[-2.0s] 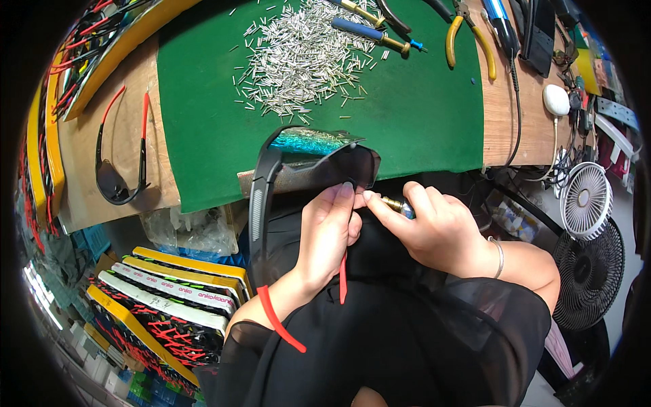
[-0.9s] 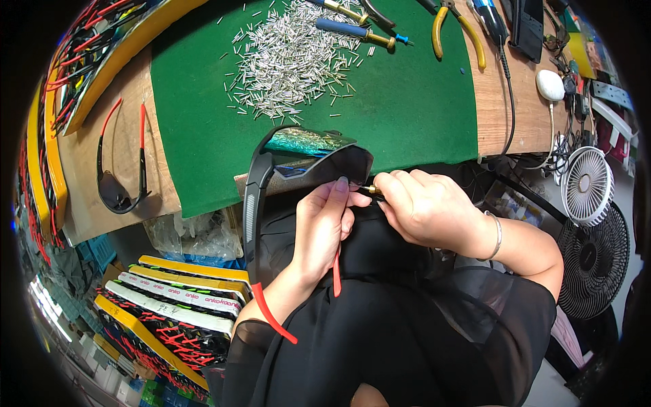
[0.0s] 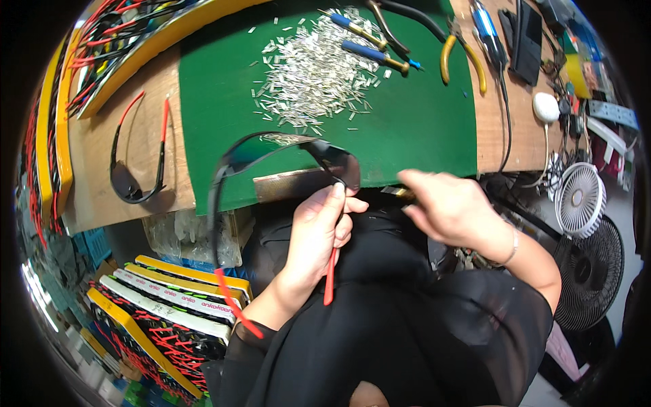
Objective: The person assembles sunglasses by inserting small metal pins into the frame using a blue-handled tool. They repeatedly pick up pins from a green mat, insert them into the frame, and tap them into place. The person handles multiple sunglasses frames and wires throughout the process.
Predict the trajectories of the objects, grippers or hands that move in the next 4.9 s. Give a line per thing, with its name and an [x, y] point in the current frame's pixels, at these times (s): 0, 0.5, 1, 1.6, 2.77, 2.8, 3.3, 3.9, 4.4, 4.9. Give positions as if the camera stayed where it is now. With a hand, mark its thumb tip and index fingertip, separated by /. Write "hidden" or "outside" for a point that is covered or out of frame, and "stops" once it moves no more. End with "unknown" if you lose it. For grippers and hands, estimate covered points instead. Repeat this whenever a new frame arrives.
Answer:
black sunglasses with red tips: [295, 151] [374, 154] [354, 124] [339, 230] [136, 171] [118, 172] outside hidden hidden outside
black sunglasses with red tips: [127, 183] [127, 183] [127, 183] [127, 183] [164, 199] [148, 209] outside hidden hidden outside
green corded rotary tool: [415, 197] [462, 125] stops
left hand: [336, 183]/[355, 192] [359, 191]/[368, 177] [356, 193]/[353, 175] [337, 183]/[339, 159] [133, 174]/[124, 162] [135, 165]/[124, 152] outside outside unknown
right hand: [416, 197]/[411, 176] [389, 170]/[387, 131] [367, 142]/[365, 148] [343, 150]/[335, 129] [261, 184]/[238, 159] [231, 206]/[197, 178] outside unknown

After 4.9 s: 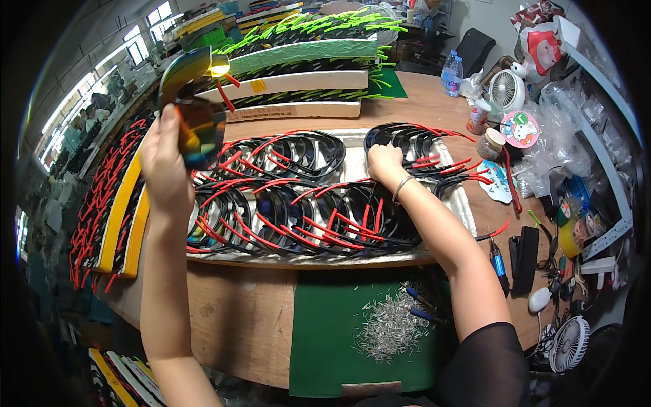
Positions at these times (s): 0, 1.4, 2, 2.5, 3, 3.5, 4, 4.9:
black sunglasses with red tips: [198, 130] [274, 359] [278, 386] [382, 396] [397, 362] [378, 364] [376, 363] [374, 370]
black sunglasses with red tips: [188, 81] [295, 342] [283, 324] stops
left hand: [168, 110]/[189, 105] [269, 367]/[274, 359] [266, 391]/[271, 389] [348, 390]/[361, 387] [406, 390]/[415, 393] [404, 390]/[413, 395] stops

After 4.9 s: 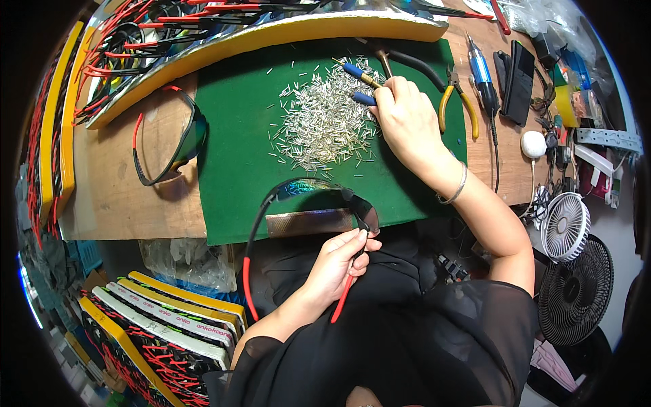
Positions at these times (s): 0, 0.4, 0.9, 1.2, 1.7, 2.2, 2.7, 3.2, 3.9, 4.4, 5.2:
black sunglasses with red tips: [317, 195] [319, 201] [320, 204] [318, 206] [317, 205] [315, 205] [320, 209] [316, 221] [318, 207] [320, 208] [327, 211]
blue-handled brass pin tool: [360, 74] [363, 62] [400, 239] [399, 238] [396, 235] [395, 237] [395, 234] [393, 236] [396, 237] stops
right hand: [375, 109]/[383, 96] [367, 71]/[377, 64] [403, 245]/[407, 237] [400, 242]/[405, 235] [400, 242]/[402, 233] [399, 244]/[401, 233] [394, 235]/[406, 235] [396, 242]/[399, 233] [391, 242]/[401, 232] [390, 248]/[404, 230] [394, 246]/[405, 228]

